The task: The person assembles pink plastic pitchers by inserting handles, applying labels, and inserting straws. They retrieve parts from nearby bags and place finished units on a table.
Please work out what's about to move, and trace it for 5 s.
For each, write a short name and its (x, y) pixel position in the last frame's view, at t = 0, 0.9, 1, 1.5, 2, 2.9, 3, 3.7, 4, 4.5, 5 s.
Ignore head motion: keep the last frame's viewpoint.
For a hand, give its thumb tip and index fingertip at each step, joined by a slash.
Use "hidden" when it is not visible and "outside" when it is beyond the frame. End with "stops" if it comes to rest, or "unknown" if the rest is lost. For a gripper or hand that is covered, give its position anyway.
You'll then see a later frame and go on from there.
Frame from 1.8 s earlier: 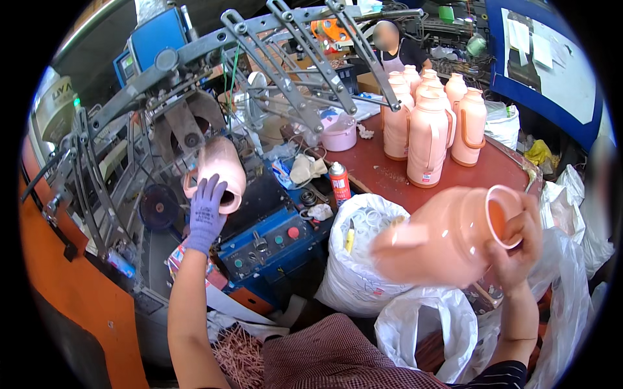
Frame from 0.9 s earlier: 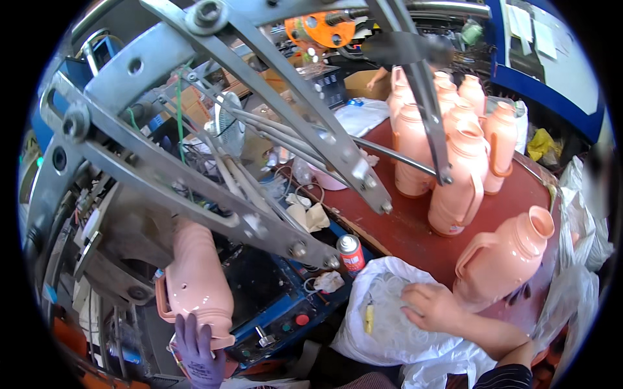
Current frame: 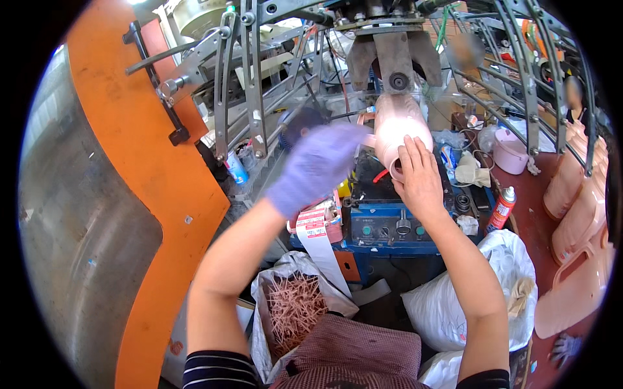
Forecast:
pink plastic pitcher: (576, 290) (576, 290) (576, 290) (576, 290) (576, 290) (578, 290) (576, 291) (453, 388) (431, 372) (424, 350) (397, 349)
pink plastic pitcher: (401, 131) (413, 128) (413, 126) (415, 125) (397, 124) (399, 127) (399, 127) (405, 129) (404, 129) (400, 134) (406, 141)
left hand: (347, 161)/(366, 131) (165, 87)/(164, 78) (165, 86)/(164, 80) (168, 83)/(165, 83) (204, 86)/(193, 54) (402, 172)/(415, 151) (400, 173)/(413, 150) (398, 166)/(417, 145) (396, 170)/(415, 146) (390, 166)/(411, 145) (398, 349)/(441, 310)
right hand: (401, 178)/(403, 150) (391, 171)/(395, 150) (390, 171)/(394, 150) (391, 168)/(395, 150) (380, 172)/(385, 151) unknown

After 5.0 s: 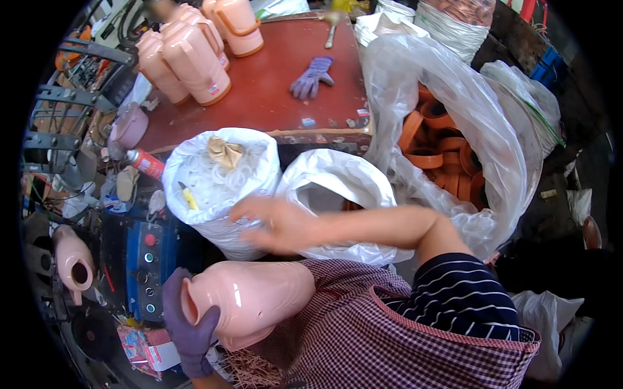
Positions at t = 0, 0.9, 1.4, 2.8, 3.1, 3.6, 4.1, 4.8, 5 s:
pink plastic pitcher: (251, 297) (214, 306) (236, 336) (242, 338) (237, 335) (229, 340) (217, 367) (209, 371) (221, 349)
orange round pitcher base: hidden (319, 292) (261, 254) (283, 285) (280, 282) hidden hidden hidden hidden
orange U-shaped carry handle: hidden hidden hidden hidden hidden (162, 240) (137, 312) (165, 316) (163, 273)
left hand: (217, 316)/(178, 273) (203, 374)/(200, 360) outside/(234, 378) (205, 385)/(178, 369) (200, 376)/(164, 361) (255, 353)/(193, 334) (227, 380)/(182, 379) (265, 364)/(201, 354) (209, 346)/(175, 332)
right hand: (247, 240)/(236, 218) (296, 296)/(291, 293) (239, 251)/(249, 252) (341, 209)/(343, 206) (359, 188)/(357, 186) (195, 233)/(170, 226) (182, 310)/(195, 317) (193, 304)/(205, 314) (210, 252)/(222, 270)

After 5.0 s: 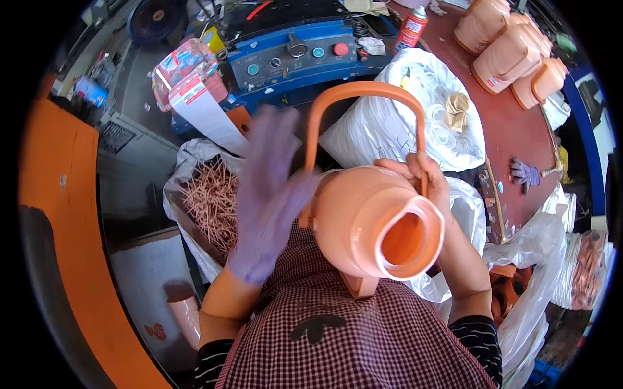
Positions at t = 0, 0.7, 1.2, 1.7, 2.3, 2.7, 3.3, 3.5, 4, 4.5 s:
pink plastic pitcher: (370, 224) (381, 233) (484, 186) (543, 86) (494, 57) (434, 13) (473, 31) stops
pink plastic pitcher: (186, 317) (186, 317) (186, 317) (186, 317) (186, 317) (186, 324) (179, 327) (166, 310) (172, 245) (182, 225)
orange U-shaped carry handle: (368, 89) (369, 98) (384, 9) (497, 64) hidden hidden hidden hidden hidden hidden
left hand: (343, 195)/(313, 128) (332, 177)/(323, 155) (278, 89)/(297, 104) (367, 85)/(365, 69) (190, 284)/(190, 285) (212, 316)/(210, 318) (183, 339)/(176, 347) (168, 321)/(167, 327) (184, 252)/(192, 246) (199, 236)/(208, 233)
right hand: (427, 152)/(414, 172) (421, 157)/(418, 178) (437, 168)/(429, 162) (529, 135)/(532, 141) (494, 54)/(495, 55) (450, 28)/(449, 27) (459, 72)/(458, 68) (286, 68)/(282, 63) (201, 87)/(201, 83) (201, 87)/(200, 81)

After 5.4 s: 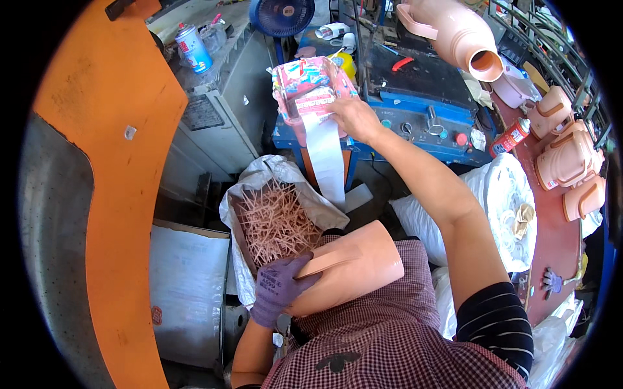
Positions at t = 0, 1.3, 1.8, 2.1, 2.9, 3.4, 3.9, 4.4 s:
pink plastic pitcher: (341, 269) (331, 255) (345, 253) (358, 253) (362, 253) (371, 259) (382, 271) (427, 312)
red and white label sticker: hidden (312, 117) (359, 174) (393, 227) (375, 227) (389, 239) hidden hidden
left hand: (317, 275)/(308, 255) (329, 280)/(318, 262) (333, 275)/(321, 257) (340, 279)/(331, 261) (342, 282)/(333, 264) (337, 286)/(330, 266) (277, 239)/(287, 216) (365, 317)/(377, 197)
right hand: (335, 119)/(328, 109) (317, 121)/(317, 115) (367, 179)/(370, 173) (401, 225)/(402, 229) (391, 229)/(400, 221) (402, 215)/(389, 231) (391, 329)/(386, 315) (399, 318)/(398, 301)

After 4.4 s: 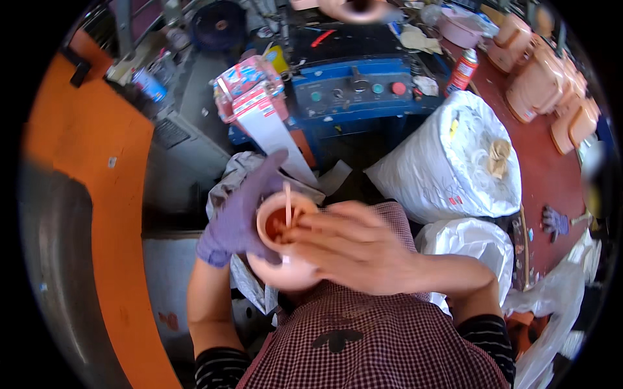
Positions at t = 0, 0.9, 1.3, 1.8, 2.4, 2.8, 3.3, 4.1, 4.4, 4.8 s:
pink plastic pitcher: (352, 8) (352, 8) (352, 8) (352, 8) (352, 8) (352, 8) outside (423, 230) (434, 236) (426, 229)
pink plastic pitcher: (287, 241) (197, 202) (330, 203) (297, 209) (307, 211) (310, 212) (284, 203) (378, 18) outside outside
clear plastic ring: hidden hidden (488, 122) (318, 180) hidden hidden hidden hidden hidden hidden
left hand: (282, 266)/(281, 158) (165, 207)/(109, 187) (341, 223)/(316, 172) (335, 222)/(296, 187) (356, 227)/(336, 187) (355, 235)/(337, 193) (296, 220)/(242, 165) (428, 101)/(437, 70) (388, 63)/(379, 19) (359, 23)/outside
right hand: (322, 267)/(302, 246) (478, 150)/(478, 150) (484, 126)/(484, 128) (332, 202)/(324, 187) (343, 232)/(335, 222) (352, 239)/(341, 237) (358, 23)/outside (443, 210)/(461, 176) (458, 218)/(477, 186) (448, 208)/(466, 177)

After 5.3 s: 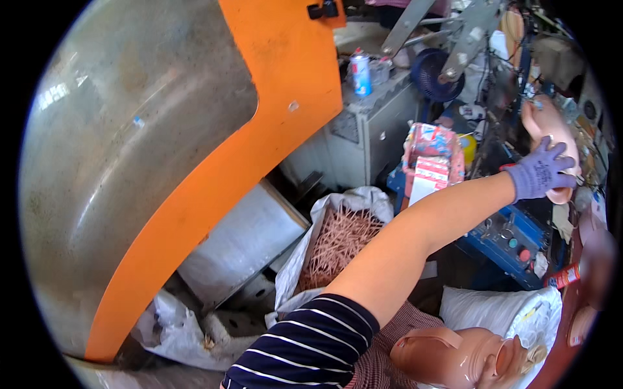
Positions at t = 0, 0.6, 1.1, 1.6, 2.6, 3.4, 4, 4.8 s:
pink plastic pitcher: (453, 357) (446, 368) (456, 383) (448, 339) (434, 322) (416, 343) (459, 378) (450, 358)
pink plastic pitcher: (550, 138) (556, 150) (551, 161) stops
orange round pitcher base: hidden hidden hidden hidden (491, 339) (429, 376) hidden hidden
orange U-shaped carry handle: hidden hidden hidden hidden hidden hidden (535, 367) (526, 303)
left hand: (558, 187)/(570, 185) (567, 189)/(571, 180) (448, 358)/(499, 337) (473, 285)/(495, 259) (353, 274)/(369, 277) (384, 319)/(421, 255) (426, 382)/(478, 322) (426, 358)/(459, 300)
right hand: (493, 353)/(513, 343) (479, 379)/(514, 362) outside/(487, 388) outside (475, 367)/(491, 343) outside outside/(528, 379) (491, 342)/(477, 336)

